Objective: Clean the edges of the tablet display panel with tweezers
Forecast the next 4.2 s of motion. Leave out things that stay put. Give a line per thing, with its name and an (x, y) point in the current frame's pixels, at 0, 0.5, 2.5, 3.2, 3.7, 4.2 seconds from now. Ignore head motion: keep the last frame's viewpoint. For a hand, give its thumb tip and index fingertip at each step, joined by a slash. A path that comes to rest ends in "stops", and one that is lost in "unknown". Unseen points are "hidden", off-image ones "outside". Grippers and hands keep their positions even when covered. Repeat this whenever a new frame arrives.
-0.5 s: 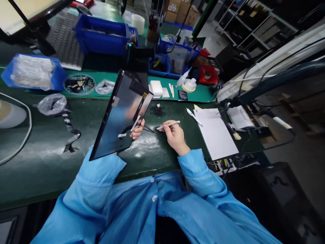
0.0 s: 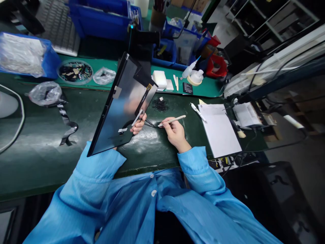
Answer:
cream-colored stick tool: (172, 121) (170, 119) (167, 119) (171, 122) (169, 122) (179, 119)
right hand: (164, 123)/(163, 123) (160, 122)/(160, 123) (160, 124)/(159, 126) (163, 124)/(161, 125) (161, 125)/(159, 127) (172, 120)/(168, 121)

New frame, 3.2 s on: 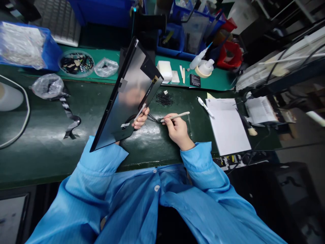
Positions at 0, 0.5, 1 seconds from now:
cream-colored stick tool: (176, 117) (173, 117) (184, 114)
right hand: (166, 118)/(165, 120) (164, 120)/(162, 122) (176, 115)/(172, 116)

